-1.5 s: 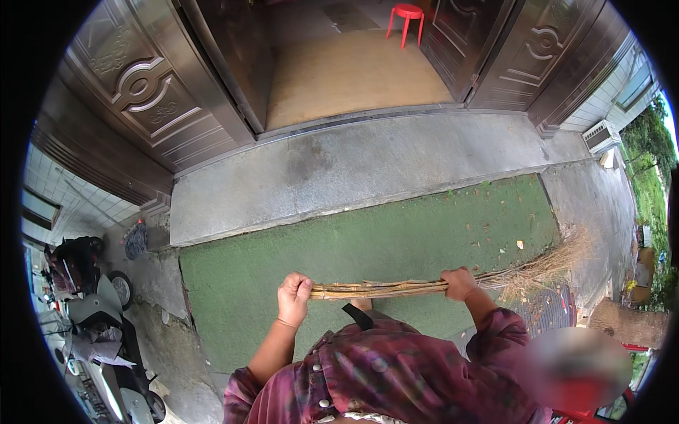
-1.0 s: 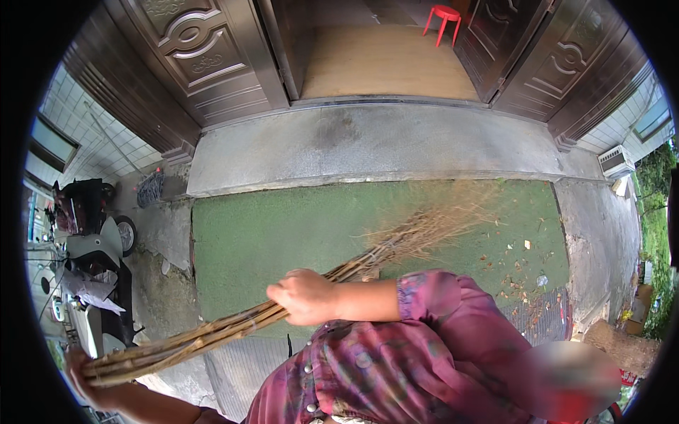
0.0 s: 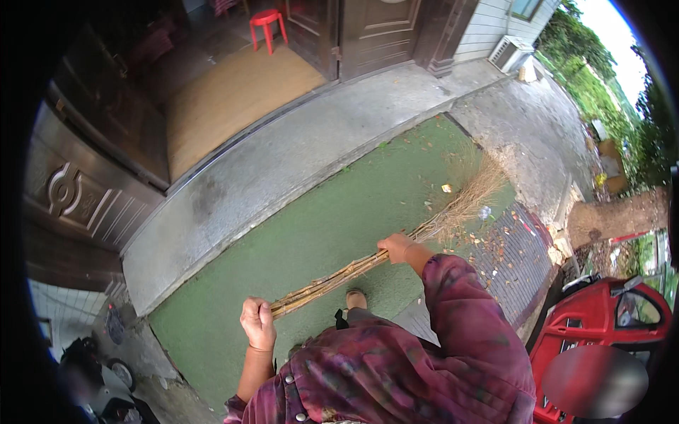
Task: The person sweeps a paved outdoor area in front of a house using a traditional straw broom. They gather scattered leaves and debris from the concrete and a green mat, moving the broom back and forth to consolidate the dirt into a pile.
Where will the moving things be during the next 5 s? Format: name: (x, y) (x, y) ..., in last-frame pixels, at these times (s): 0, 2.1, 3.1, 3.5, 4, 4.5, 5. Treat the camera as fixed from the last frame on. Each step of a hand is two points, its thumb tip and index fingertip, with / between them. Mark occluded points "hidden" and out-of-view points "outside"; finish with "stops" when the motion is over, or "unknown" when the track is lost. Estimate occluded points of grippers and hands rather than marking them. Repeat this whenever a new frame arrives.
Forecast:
straw broom with bamboo handle: (387, 254) (397, 371) (466, 385) (441, 419) (513, 345) outside (528, 340)
crumpled white paper: hidden (480, 323) (480, 323) (480, 323) (580, 301) (505, 190) (505, 190)
dry leaves and debris: (488, 233) (500, 249) (500, 249) (500, 249) (551, 273) (587, 295) (598, 284)
left hand: (260, 304)/(260, 309) (368, 381)/(374, 397) (437, 393)/(441, 406) (418, 404)/(416, 409) (500, 341)/(503, 343) outside (502, 335)/(503, 340)

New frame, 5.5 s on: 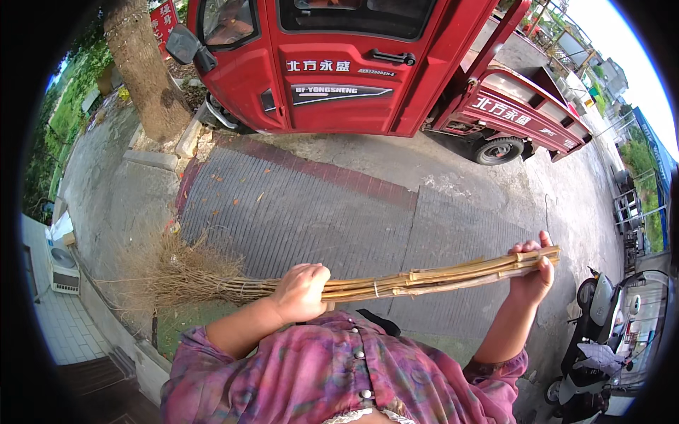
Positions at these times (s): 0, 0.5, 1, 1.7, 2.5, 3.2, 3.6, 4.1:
straw broom with bamboo handle: (318, 289) (513, 218) (373, 189) (294, 127) (219, 125) (164, 152) (166, 150) (103, 130)
dry leaves and debris: (213, 255) (234, 230) (255, 198) (184, 270) stops
left hand: (325, 293)/(326, 279) (512, 231)/(519, 233) (356, 204)/(361, 201) (316, 135)/(325, 127) (238, 119)/(241, 111) (181, 143)/(182, 140) (186, 154)/(189, 148) (142, 154)/(126, 143)
right hand: (534, 259)/(534, 234) (622, 297)/(638, 285) (478, 175)/(479, 167) (500, 91)/(501, 79) (395, 21)/(397, 19) (279, 51)/(281, 44) (217, 70)/(228, 60) (121, 98)/(122, 86)

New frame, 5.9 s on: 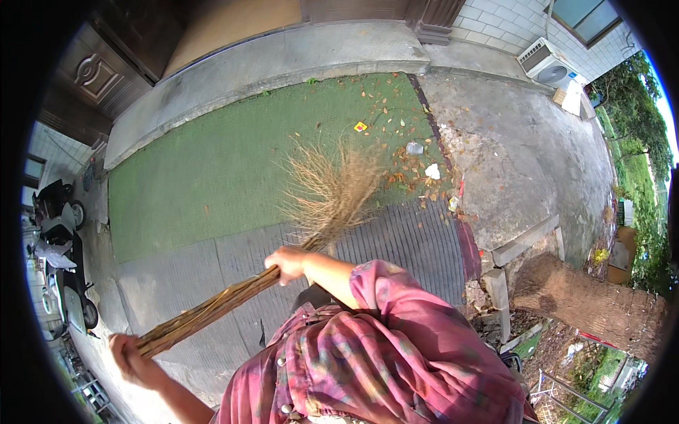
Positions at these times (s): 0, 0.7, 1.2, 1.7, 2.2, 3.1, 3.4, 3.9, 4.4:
straw broom with bamboo handle: (281, 270) (347, 247) (165, 235) (311, 152) (322, 168) (177, 251) (295, 169) (348, 116) (167, 117)
small yellow and red wrapper: (361, 126) (361, 126) (361, 126) (346, 77) hidden hidden (539, 205) stops
crumpled white paper: (432, 171) (528, 214) (548, 205) stops
dry leaves and debris: (412, 175) (483, 160) (478, 155) (478, 155) (478, 155) (478, 155) (478, 155) (455, 72) (365, 6)
left hand: (130, 346)/(129, 343) (173, 282)/(174, 279) unknown
right hand: (286, 284)/(276, 271) (349, 258)/(350, 242) (179, 257)/(172, 250) (334, 183)/(331, 172) (338, 192)/(340, 180) (214, 258)/(205, 257) (327, 191)/(320, 179) (357, 149)/(356, 139) (181, 158)/(172, 156)

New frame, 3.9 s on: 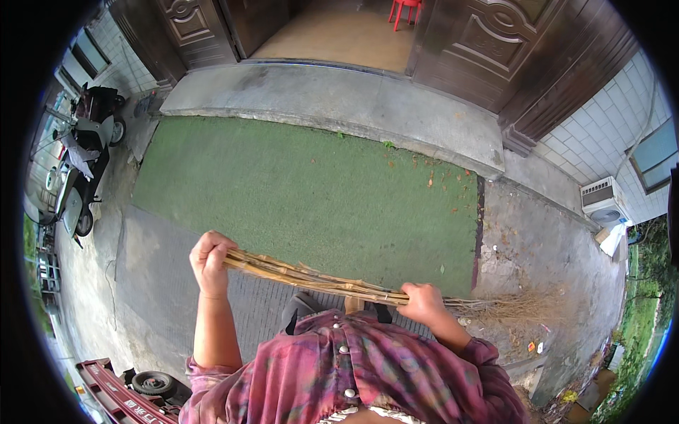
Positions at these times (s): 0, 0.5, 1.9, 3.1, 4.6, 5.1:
straw broom with bamboo handle: (408, 300) (222, 200) (473, 200) (205, 145) (228, 149) (429, 183)
dry leaves and debris: (517, 329) (497, 267) (551, 227) hidden (527, 260) (527, 260)
left hand: (219, 252)/(225, 253) (73, 300)/(74, 289) (408, 125)/(408, 128) (84, 200)/(83, 203) (64, 205)/(70, 199) (340, 135)/(341, 136)
right hand: (400, 307)/(404, 295) (226, 230)/(217, 222) (461, 221)/(459, 216) (210, 180)/(204, 175) (228, 185)/(216, 183) (428, 208)/(425, 200)

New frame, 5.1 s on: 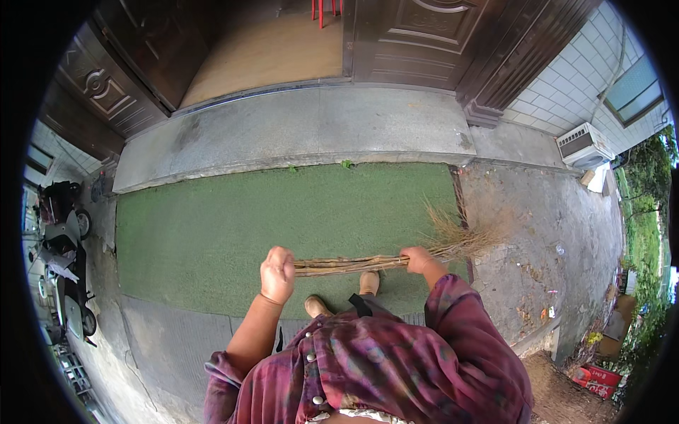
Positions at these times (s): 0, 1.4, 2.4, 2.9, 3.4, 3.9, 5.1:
straw broom with bamboo handle: (401, 261) (340, 289) (190, 291) (381, 280) (323, 121) (377, 85) (474, 119)
dry leaves and debris: (522, 286) hidden hidden (510, 278) (530, 254) stops
left hand: (284, 261)/(286, 262) (161, 298)/(170, 298) (124, 343)/(125, 343) (239, 259)/(242, 261) (92, 299)/(92, 271) (249, 50)/(251, 58) (419, 35)/(417, 39)
right hand: (406, 267)/(401, 258) (365, 286)/(361, 275) (226, 289)/(215, 281) (393, 282)/(390, 272) (309, 151)/(302, 144) (373, 110)/(367, 106) (453, 136)/(447, 131)

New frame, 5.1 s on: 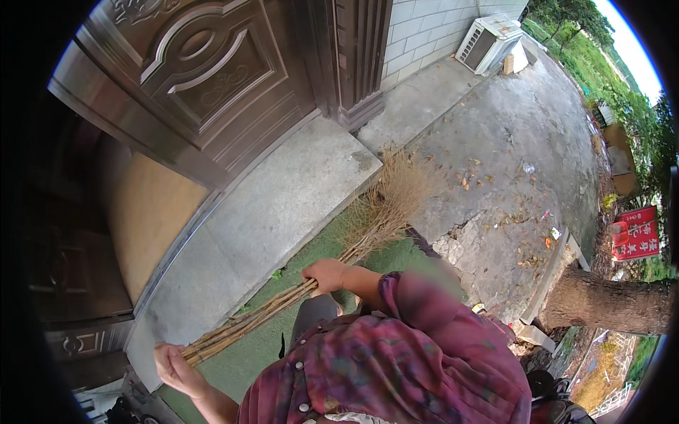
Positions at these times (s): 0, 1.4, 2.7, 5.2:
straw broom with bamboo handle: (321, 278) (426, 204) (417, 139) (324, 134)
dry leaves and debris: (504, 207) (548, 167) (523, 113) (496, 88)
left hand: (177, 347)/(182, 350) (191, 308)/(204, 309) (239, 190)/(248, 191) unknown
right hand: (321, 284)/(311, 279) (405, 221)/(397, 217) (408, 155)/(399, 153) (294, 155)/(285, 141)

